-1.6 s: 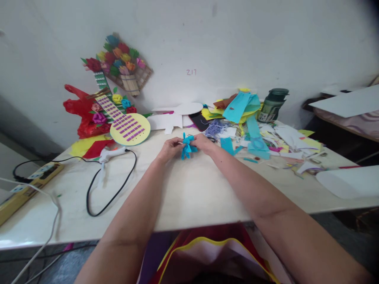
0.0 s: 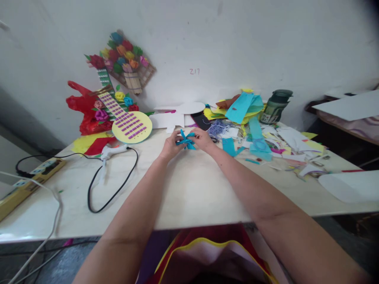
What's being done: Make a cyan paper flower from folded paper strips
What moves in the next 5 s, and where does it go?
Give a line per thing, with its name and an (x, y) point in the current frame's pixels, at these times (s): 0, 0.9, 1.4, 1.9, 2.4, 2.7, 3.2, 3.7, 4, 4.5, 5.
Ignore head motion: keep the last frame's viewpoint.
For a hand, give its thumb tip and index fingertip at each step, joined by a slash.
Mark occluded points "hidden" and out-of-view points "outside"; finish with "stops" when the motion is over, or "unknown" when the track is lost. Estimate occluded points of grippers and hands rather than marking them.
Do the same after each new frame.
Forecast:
cyan paper flower: (187, 140) (188, 139) (188, 139) (188, 142) (190, 142) (190, 143) (187, 144) (187, 145) (186, 145) (187, 146) (187, 149)
left hand: (187, 145)/(183, 134) (187, 144)/(184, 139) (187, 144)/(183, 137) (189, 146)/(183, 140) (187, 147)/(186, 141) (189, 148)/(185, 143) (189, 148)/(185, 142) (189, 149)/(187, 142) (187, 146)/(184, 142) (188, 149)/(185, 145) (187, 150)/(185, 146)
right hand: (188, 138)/(188, 138) (189, 137)/(191, 139) (190, 137)/(195, 140) (189, 140)/(192, 143) (190, 141)/(192, 142) (189, 142)/(191, 141) (190, 134)/(190, 137) (189, 141)/(193, 142) (189, 140)/(193, 140) (191, 144)/(185, 142) (189, 146)/(187, 147)

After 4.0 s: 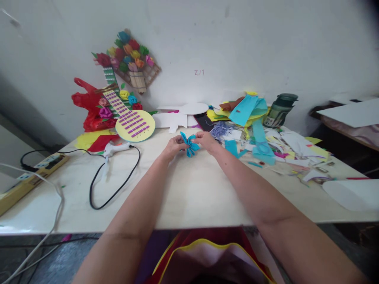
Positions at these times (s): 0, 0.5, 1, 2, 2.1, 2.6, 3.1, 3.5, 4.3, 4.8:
right hand: (192, 141)/(196, 141) (194, 144)/(188, 142) (192, 147)/(189, 147) (192, 147)/(193, 148) (192, 146)/(194, 147) (193, 145)/(194, 146) (191, 142)/(191, 141) (192, 143)/(192, 143) stops

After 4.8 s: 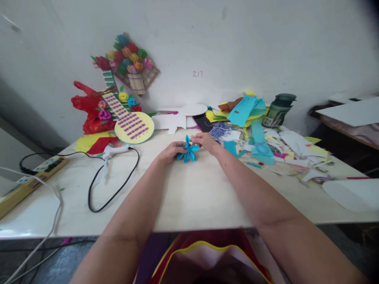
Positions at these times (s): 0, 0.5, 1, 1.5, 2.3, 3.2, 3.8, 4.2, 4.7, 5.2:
left hand: (188, 152)/(190, 147) (187, 152)/(190, 148) (187, 153)/(190, 149) (188, 154)/(192, 150) (186, 147)/(187, 145) (190, 142)/(189, 142) stops

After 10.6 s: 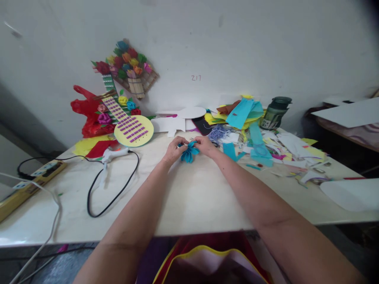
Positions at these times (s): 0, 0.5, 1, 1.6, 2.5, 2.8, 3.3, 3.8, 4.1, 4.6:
cyan paper flower: (189, 152) (189, 153) (191, 154) (189, 154) (191, 156) (191, 157) (190, 154) (185, 156) (184, 158) (184, 160)
left hand: (186, 147)/(188, 144) (188, 149)/(187, 149) (189, 149)/(189, 149) (190, 149)/(189, 149) (191, 151)/(190, 151) (193, 151)/(191, 152) (192, 149)/(190, 150) (188, 152)/(187, 152) stops
right hand: (192, 145)/(191, 146) (191, 147)/(191, 148) (193, 149)/(194, 151) (192, 149)/(191, 151) (192, 152)/(191, 153) (193, 153)/(191, 153) (192, 151)/(193, 151) (186, 154)/(189, 154) stops

